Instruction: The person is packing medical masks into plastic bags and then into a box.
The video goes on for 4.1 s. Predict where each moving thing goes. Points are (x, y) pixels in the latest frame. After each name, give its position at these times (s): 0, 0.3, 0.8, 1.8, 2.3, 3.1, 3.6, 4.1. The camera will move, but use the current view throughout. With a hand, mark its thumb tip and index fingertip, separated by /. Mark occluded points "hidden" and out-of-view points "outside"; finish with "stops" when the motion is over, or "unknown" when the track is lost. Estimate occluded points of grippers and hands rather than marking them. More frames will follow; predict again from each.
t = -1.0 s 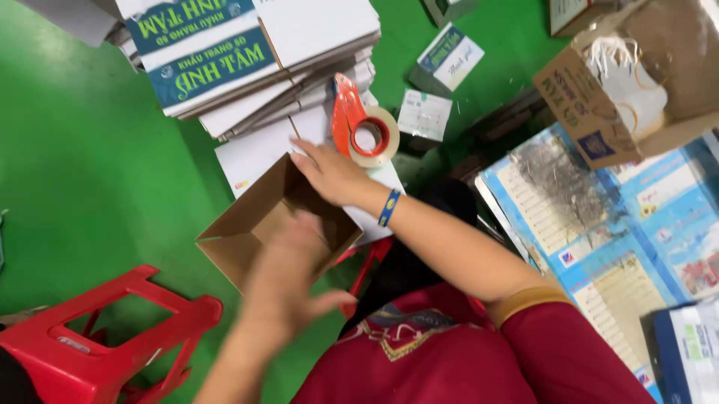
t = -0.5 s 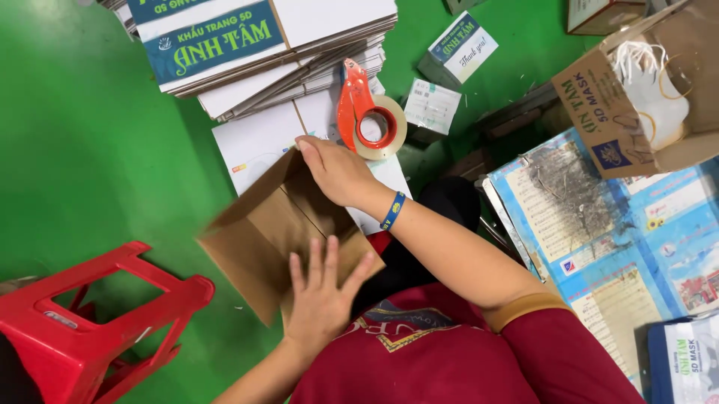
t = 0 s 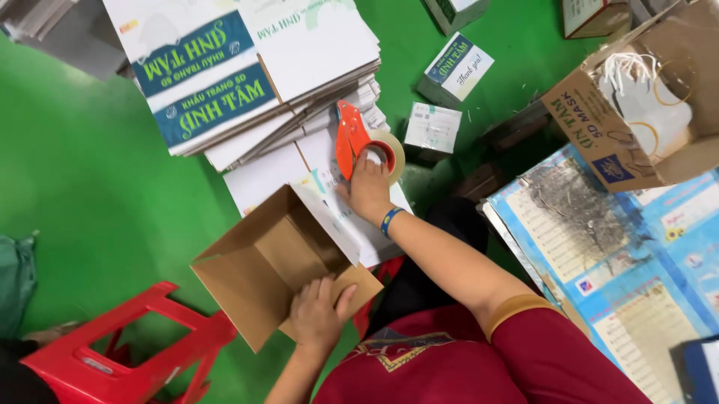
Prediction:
open cardboard box with white outside: (285, 265) (285, 260) (287, 258) (338, 221) outside stops
orange tape dispenser with tape roll: (365, 146) (348, 168) (357, 152) (304, 80) stops
left hand: (353, 286)/(333, 276) (353, 285)/(334, 277) (356, 285)/(339, 273) (379, 241)/(375, 227) outside outside (671, 368)/outside outside
right hand: (338, 188)/(366, 150) (364, 196)/(357, 175) (380, 204)/(376, 170) outside outside outside (687, 378)/outside outside

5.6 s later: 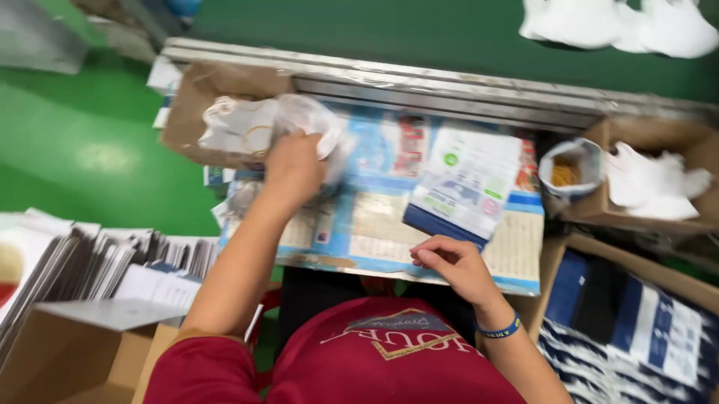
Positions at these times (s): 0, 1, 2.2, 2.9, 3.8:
stack of white masks: (311, 129) (443, 207) (434, 210) (430, 211) (176, 94)
left hand: (350, 179)/(343, 171) (435, 229)/(421, 170) (434, 227)/(419, 175) (432, 226)/(419, 177) (170, 82)/(169, 64)
right hand: (420, 259)/(412, 255) (443, 202)/(426, 190) (437, 203)/(419, 190) (434, 205)/(417, 191) (424, 203)/(413, 207)

